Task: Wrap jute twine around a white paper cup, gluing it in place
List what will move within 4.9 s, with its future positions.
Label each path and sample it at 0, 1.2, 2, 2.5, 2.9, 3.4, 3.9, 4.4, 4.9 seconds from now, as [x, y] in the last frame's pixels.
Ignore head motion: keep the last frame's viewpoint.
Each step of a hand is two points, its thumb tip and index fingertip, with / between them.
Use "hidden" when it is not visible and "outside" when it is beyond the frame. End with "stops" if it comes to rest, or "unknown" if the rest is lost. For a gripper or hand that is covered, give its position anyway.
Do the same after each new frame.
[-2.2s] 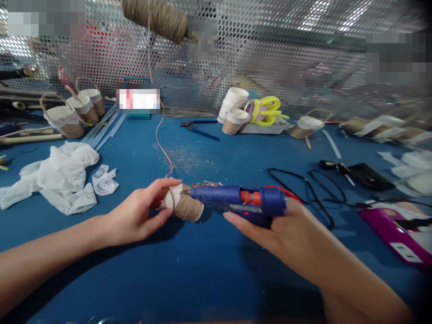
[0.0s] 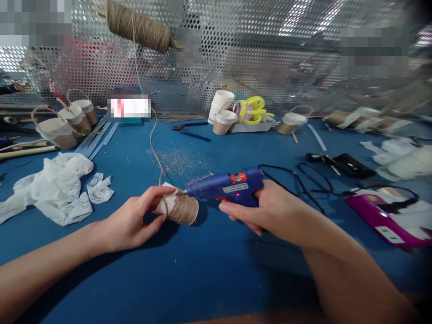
white paper cup partly wrapped in twine: [178, 206] [178, 210] [182, 221] [187, 223] [190, 224] [190, 224] [189, 220] [175, 190] [174, 190]
blue hot glue gun: [231, 187] [220, 161] stops
strand of jute twine: [152, 147] [152, 147] [183, 149] [180, 150] [175, 152] [171, 150] [166, 150] [158, 140] [158, 140]
left hand: [163, 215]/[174, 192] [165, 222]/[181, 199] [174, 221]/[177, 189] [170, 227]/[179, 194] [168, 231]/[180, 199] [166, 231]/[179, 200] [167, 227]/[178, 197] [165, 200]/[161, 171] [170, 215]/[157, 166]
right hand: [217, 206]/[239, 219] [164, 160]/[165, 187] [203, 172]/[204, 176] [198, 175]/[201, 180] [195, 179]/[198, 183] [192, 182]/[194, 187] [183, 189]/[186, 194] [184, 183]/[177, 187] [179, 199]/[180, 177]

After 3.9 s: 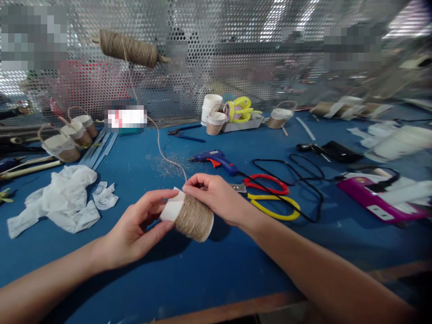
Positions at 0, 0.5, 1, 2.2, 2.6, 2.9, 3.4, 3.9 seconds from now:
white paper cup partly wrapped in twine: [189, 215] [174, 189] [173, 189] [173, 198] [181, 211] [179, 208] [181, 211] [179, 221]
strand of jute twine: [163, 154] [155, 146] [155, 145] [155, 145] [160, 154] [164, 154] [164, 154] [168, 154]
left hand: [169, 223]/[177, 193] [165, 198]/[160, 173] [171, 212]/[156, 169] [168, 211]/[164, 176] [172, 224]/[176, 184] [172, 219]/[172, 182] [173, 223]/[176, 186] [175, 228]/[175, 185]
right hand: [181, 187]/[185, 192] [181, 182]/[176, 186] [178, 196]/[178, 177] [177, 196]/[177, 182] [178, 189]/[181, 189] [179, 184]/[182, 187] [179, 189]/[183, 191] [178, 189]/[182, 194]

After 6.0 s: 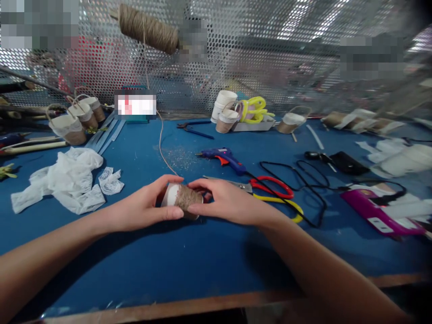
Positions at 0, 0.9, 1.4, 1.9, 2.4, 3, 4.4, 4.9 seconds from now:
white paper cup partly wrapped in twine: [182, 200] [185, 186] [184, 192] [182, 197] [181, 195] [180, 199] [179, 195] [179, 194]
blue hot glue gun: [224, 157] [224, 157] [224, 157] [224, 140] [235, 170] [225, 182] [225, 191] [224, 195]
left hand: [181, 208]/[182, 182] [163, 171]/[164, 177] [181, 205]/[182, 201] [180, 207]/[182, 205] [175, 202]/[176, 190] [173, 207]/[181, 183] [171, 205]/[179, 181] [171, 204]/[178, 180]
right hand: [188, 209]/[183, 190] [194, 192]/[188, 178] [217, 162]/[216, 157] [227, 159]/[228, 154] [222, 189]/[226, 196] [217, 202]/[223, 206] [222, 208]/[225, 213] [223, 209]/[224, 215]

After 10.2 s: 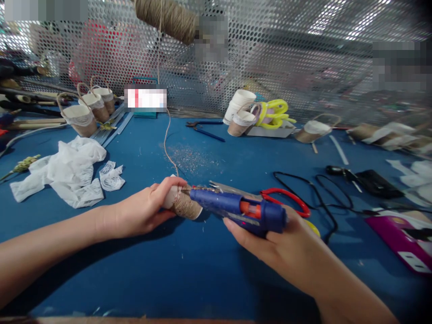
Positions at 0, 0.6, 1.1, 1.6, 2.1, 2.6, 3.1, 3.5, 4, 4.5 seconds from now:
white paper cup partly wrapped in twine: [182, 202] [182, 201] [182, 202] [183, 202] [183, 202] [182, 201] [184, 200] [182, 195] [187, 201] [191, 209]
blue hot glue gun: [238, 208] [236, 217] [239, 209] [238, 202] [238, 205] [236, 213] [240, 188] [241, 149] [232, 160] [232, 160]
strand of jute twine: [165, 144] [165, 144] [165, 144] [165, 144] [165, 144] [165, 144] [165, 144] [165, 144] [165, 144] [183, 142]
left hand: [172, 212]/[186, 187] [173, 212]/[185, 186] [172, 212]/[184, 187] [172, 211]/[184, 182] [172, 211]/[185, 182] [172, 211]/[185, 183] [171, 210]/[184, 175] [171, 206]/[181, 169] [175, 212]/[185, 174] [179, 220]/[187, 175]
right hand: [229, 224]/[234, 231] [229, 227]/[237, 236] [229, 221]/[235, 231] [228, 214]/[232, 221] [228, 217]/[235, 228] [230, 227]/[236, 236] [225, 202]/[231, 212] [234, 156]/[240, 165] [208, 155]/[215, 169] [203, 171]/[204, 176]

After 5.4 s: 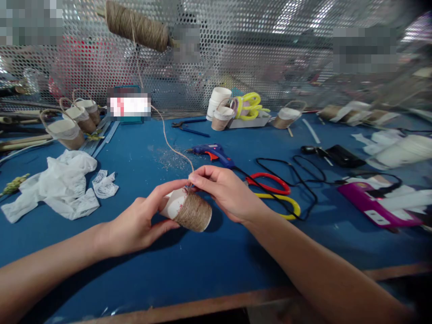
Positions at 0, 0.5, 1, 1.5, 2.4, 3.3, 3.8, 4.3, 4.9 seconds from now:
white paper cup partly wrapped in twine: [188, 209] [189, 211] [190, 201] [188, 198] [182, 204] [186, 204] [182, 195] [177, 189] [177, 187]
blue hot glue gun: [213, 152] [213, 152] [213, 152] [213, 152] [213, 152] [213, 152] [213, 153] [213, 154] [225, 173]
strand of jute twine: [168, 144] [168, 144] [172, 142] [171, 139] [165, 143] [162, 149] [156, 144] stops
left hand: [176, 223]/[184, 182] [175, 224]/[186, 187] [177, 225]/[180, 178] [163, 187]/[170, 187] [183, 215]/[183, 210] [179, 209]/[181, 215] [174, 202]/[176, 213] [170, 193]/[173, 197] [168, 193]/[170, 198]
right hand: [189, 177]/[192, 182] [186, 180]/[189, 184] [190, 172]/[194, 181] [191, 173]/[193, 179] [181, 186]/[184, 191] [187, 178]/[185, 179] [214, 155]/[215, 153] [209, 172]/[213, 171] [213, 189]/[228, 200]

